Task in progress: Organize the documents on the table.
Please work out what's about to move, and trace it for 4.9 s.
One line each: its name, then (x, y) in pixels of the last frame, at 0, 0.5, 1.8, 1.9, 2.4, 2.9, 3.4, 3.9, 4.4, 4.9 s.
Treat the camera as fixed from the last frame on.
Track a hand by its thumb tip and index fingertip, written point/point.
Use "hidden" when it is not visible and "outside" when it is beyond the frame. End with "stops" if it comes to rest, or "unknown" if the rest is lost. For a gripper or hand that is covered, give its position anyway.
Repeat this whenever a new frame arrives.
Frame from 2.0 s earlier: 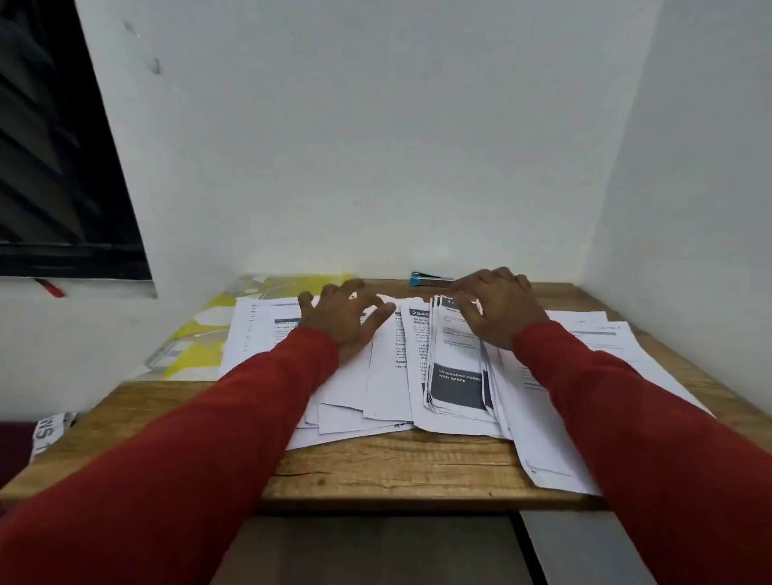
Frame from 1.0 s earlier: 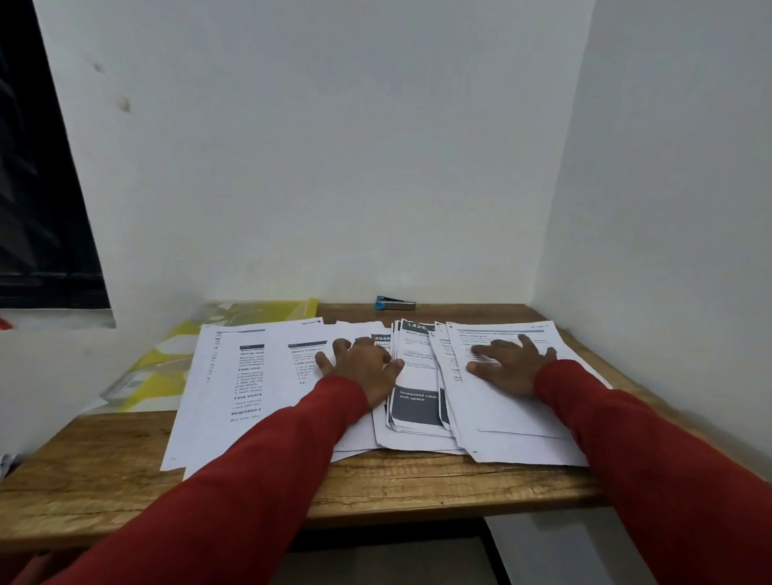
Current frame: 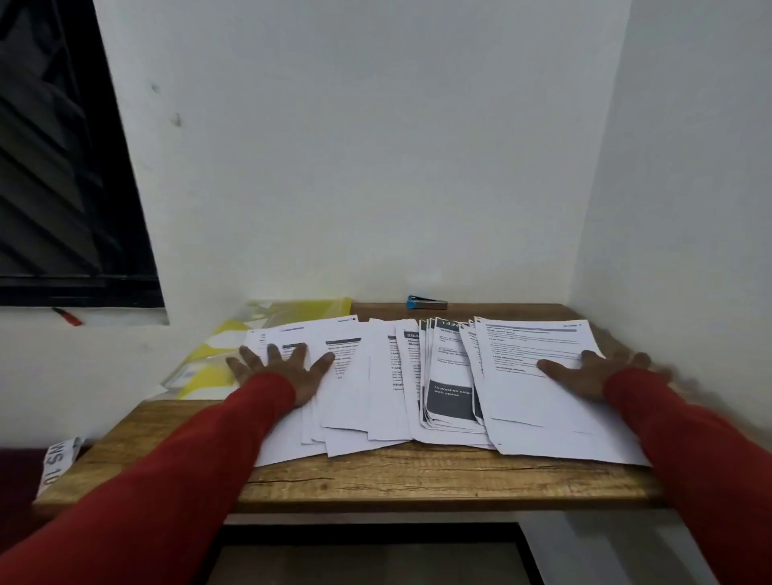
stack of printed documents: (422, 386) (407, 394) (402, 353) (406, 337) (438, 213) (440, 279) (455, 316) (453, 321) (460, 242) (448, 295)
white sheet with dense text: (543, 374) (459, 376) (400, 334) (404, 318) (442, 193) (446, 286) (458, 318) (455, 324) (463, 249) (455, 301)
yellow patterned plastic folder: (235, 340) (235, 340) (235, 340) (235, 340) (235, 340) (235, 340) (235, 340) (263, 346) (246, 345) (246, 345)
left hand: (328, 355)/(296, 345) (350, 344)/(315, 335) (352, 298)/(327, 271) (356, 275)/(333, 257) (389, 212)/(365, 173) (393, 285)/(375, 263) (349, 278)/(362, 285) (322, 350)/(321, 344) (391, 249)/(385, 232) (406, 271)/(374, 239)
right hand: (534, 358)/(580, 356) (478, 352)/(515, 348) (443, 334)/(458, 321) (455, 330)/(466, 305) (507, 233)/(519, 193) (494, 282)/(499, 260) (502, 306)/(507, 285) (499, 310)/(503, 288) (510, 251)/(517, 227) (497, 273)/(530, 232)

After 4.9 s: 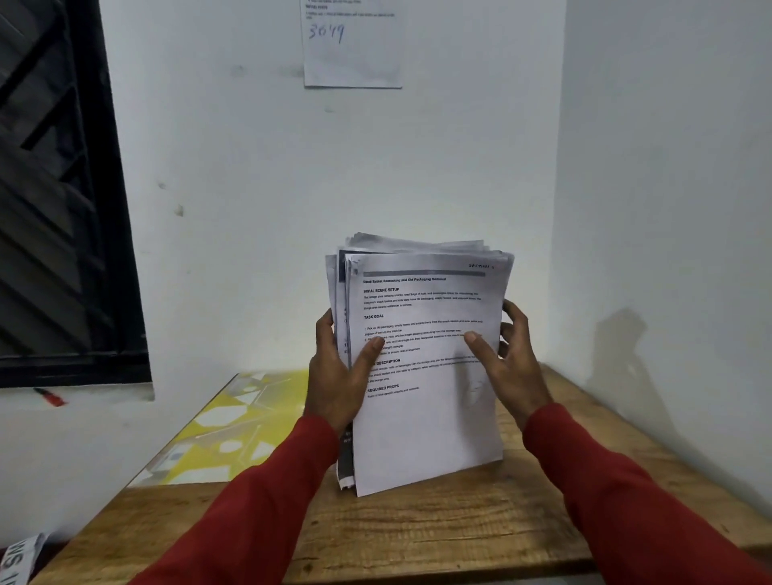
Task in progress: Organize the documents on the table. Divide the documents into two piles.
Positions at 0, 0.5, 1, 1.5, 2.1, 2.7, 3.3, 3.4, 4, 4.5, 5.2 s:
stack of printed documents: (422, 362) (424, 358) (425, 360) (422, 360) (423, 361) (429, 356) (412, 343) (405, 339) (378, 377) (381, 375) (362, 383)
white sheet with dense text: (428, 368) (428, 361) (428, 363) (425, 360) (425, 363) (431, 356) (415, 344) (408, 339) (380, 377) (384, 375) (486, 362)
left hand: (382, 343)/(353, 315) (377, 328)/(339, 301) (379, 270)/(351, 236) (372, 257)/(378, 252) (388, 294)/(366, 278) (384, 355)/(377, 337) (382, 357)/(367, 339) (376, 348)/(361, 333) (343, 383)/(352, 377) (342, 379)/(348, 379) (320, 375)/(326, 380)
right hand: (463, 340)/(490, 302) (470, 324)/(503, 278) (477, 275)/(500, 254) (488, 242)/(486, 261) (466, 310)/(470, 298) (464, 324)/(476, 302) (453, 354)/(457, 325) (446, 347)/(446, 322) (426, 365)/(418, 354) (430, 366)/(435, 355) (524, 375)/(525, 377)

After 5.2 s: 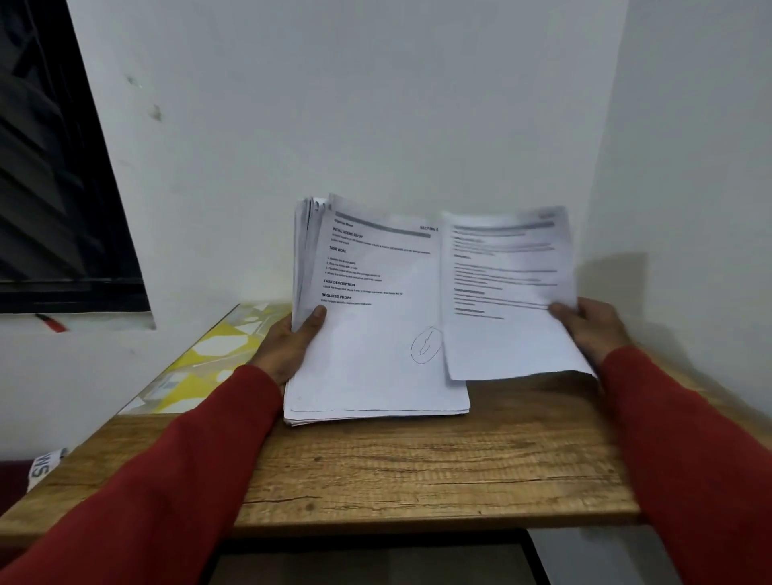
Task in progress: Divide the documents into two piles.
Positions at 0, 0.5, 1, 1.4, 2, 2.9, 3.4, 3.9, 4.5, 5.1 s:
stack of printed documents: (372, 314) (381, 313) (382, 319) (386, 319) (367, 312) (369, 315) (383, 324) (371, 323) (349, 323) (287, 297)
white sheet with dense text: (513, 296) (531, 345) (524, 342) (580, 345) stops
white sheet with circled mark: (380, 314) (395, 313) (391, 317) (397, 315) (529, 266) (417, 422) stops
white sheet marked 3: hidden hidden hidden hidden (373, 314) (374, 314) (391, 326) (527, 266) (474, 281) (482, 345)
white sheet marked 4: hidden hidden hidden hidden hidden hidden hidden (378, 326) (356, 323) (295, 297)
left hand: (324, 303)/(330, 309) (336, 300)/(338, 310) (331, 304)/(336, 311) (333, 302)/(340, 309) (318, 303)/(321, 308) (320, 306)/(327, 307) (332, 304)/(338, 312) (319, 311)/(326, 313) (302, 308)/(306, 310) (236, 295)/(230, 299)
right hand: (556, 311)/(556, 313) (570, 297)/(588, 288) (501, 355)/(520, 348) (445, 309)/(459, 313) (552, 292)/(553, 316) (460, 296)/(459, 308) (448, 316)/(455, 312) (557, 299)/(552, 302) (519, 294)/(515, 292) (527, 338)/(528, 332)

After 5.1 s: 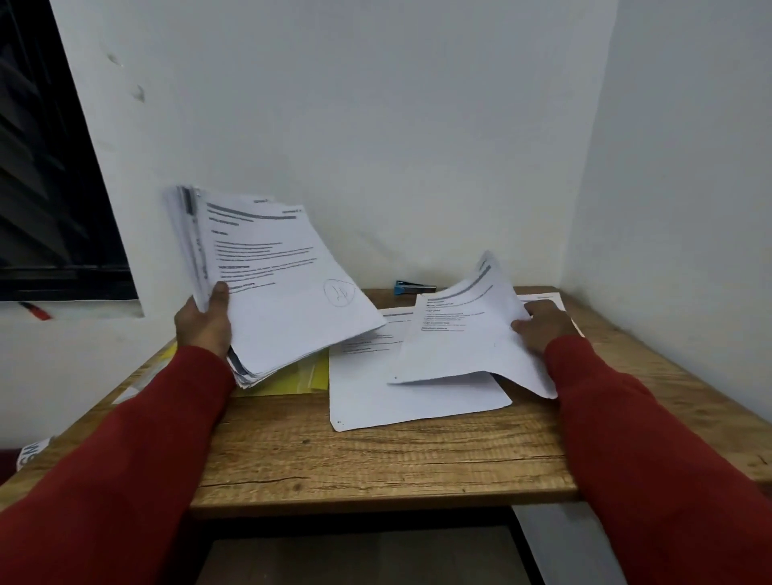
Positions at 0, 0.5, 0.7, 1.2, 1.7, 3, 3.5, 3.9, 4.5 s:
stack of printed documents: (275, 283) (310, 275) (344, 293) (342, 296) (335, 298) (336, 315) (347, 309) (351, 314) (283, 255)
white sheet with dense text: (545, 302) (545, 302) (545, 302) (545, 302) (545, 302) (545, 302) (545, 302) (545, 302) (433, 312)
white sheet marked 3: (470, 332) (474, 352) (474, 352) (478, 347) (523, 230) (446, 279) (528, 325) (518, 324) (451, 315)
white sheet marked 4: (283, 283) (319, 275) (351, 294) (348, 296) (342, 298) (440, 288) (522, 343) (515, 346) hidden
white sheet marked 1: hidden hidden hidden hidden hidden (341, 315) (354, 309) (356, 314) (290, 255)
left hand: (223, 280)/(217, 285) (256, 274)/(254, 274) (287, 283)/(289, 285) (285, 282)/(290, 285) (281, 286)/(284, 286) (302, 295)/(306, 294) (294, 293)/(297, 294) (296, 298)/(299, 300) (237, 272)/(240, 277)
right hand: (515, 324)/(516, 319) (481, 287)/(484, 293) (449, 288)/(449, 300) (485, 342)/(524, 317) (531, 256)/(532, 251) (487, 288)/(495, 275) (557, 330)/(579, 314) (565, 323)/(562, 302) (479, 315)/(502, 272)

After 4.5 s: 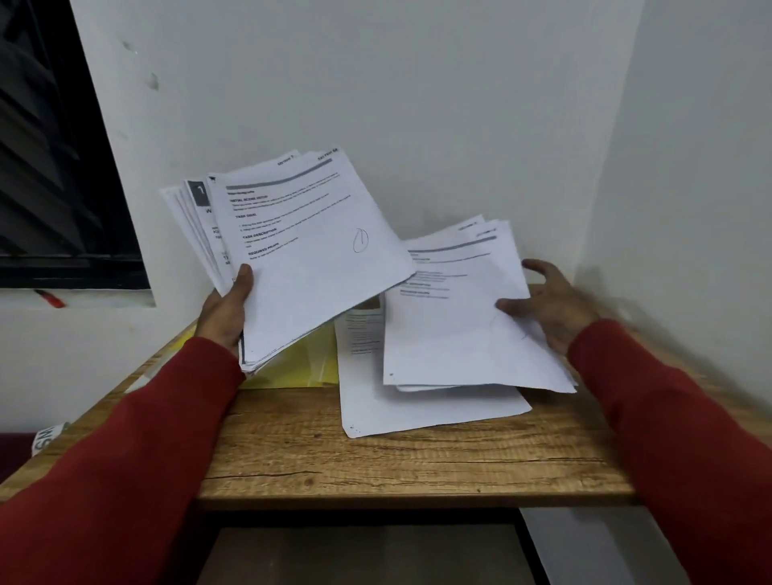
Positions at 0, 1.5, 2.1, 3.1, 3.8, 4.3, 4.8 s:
stack of printed documents: (296, 247) (370, 298) (259, 267) (311, 288) (362, 278) (364, 269) (362, 266)
white sheet marked 3: (464, 311) (493, 380) (493, 380) hidden hidden hidden hidden
white sheet marked 1: (304, 247) (520, 254) (469, 336) (527, 354) (631, 359) stops
dark-banded sheet 3414: hidden (379, 295) (271, 264) (319, 285) (368, 278) (371, 268) (370, 266)
left hand: (249, 263)/(253, 269) (320, 290)/(322, 290) (226, 275)/(219, 278) (265, 288)/(259, 287) (304, 277)/(310, 277) (304, 275)/(314, 273) (301, 273)/(313, 271)
right hand: (494, 312)/(518, 269) (545, 280)/(545, 285) (488, 326)/(491, 310) (535, 346)/(549, 288) (440, 299)/(439, 313) (428, 306)/(424, 316) (429, 301)/(426, 314)

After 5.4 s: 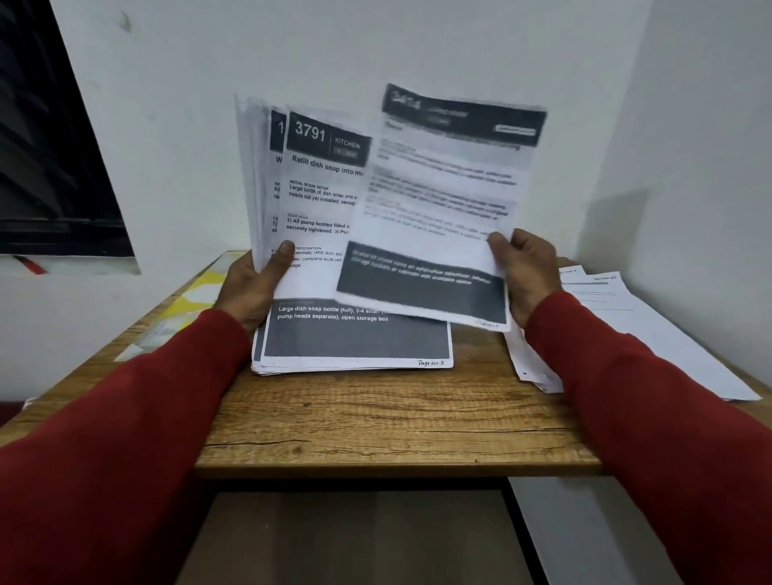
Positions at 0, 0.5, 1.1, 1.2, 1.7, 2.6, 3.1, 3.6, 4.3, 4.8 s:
stack of printed documents: (328, 247) (337, 244) (205, 196) (286, 211) (379, 252) (327, 238) (340, 232) (326, 229) (317, 254) (333, 175)
dark-banded sheet 3414: (440, 207) (474, 202) (445, 361) stops
dark-banded sheet 3791: (335, 247) (346, 244) (219, 196) (295, 211) (389, 250) (457, 207) (522, 193) (505, 200) (433, 240) (370, 300)
left hand: (290, 242)/(300, 247) (286, 240)/(294, 245) (158, 205)/(155, 206) (237, 215)/(235, 221) (311, 245)/(323, 248) (291, 236)/(300, 240) (284, 233)/(293, 237) (270, 226)/(275, 232) (286, 243)/(288, 257) (314, 277)/(311, 262)
right hand: (497, 238)/(492, 244) (516, 238)/(507, 247) (455, 275)/(465, 265) (458, 246)/(457, 257) (437, 268)/(434, 259) (504, 238)/(508, 256) (540, 239)/(549, 260) (535, 239)/(540, 256) (479, 260)/(476, 256) (427, 280)/(424, 277)

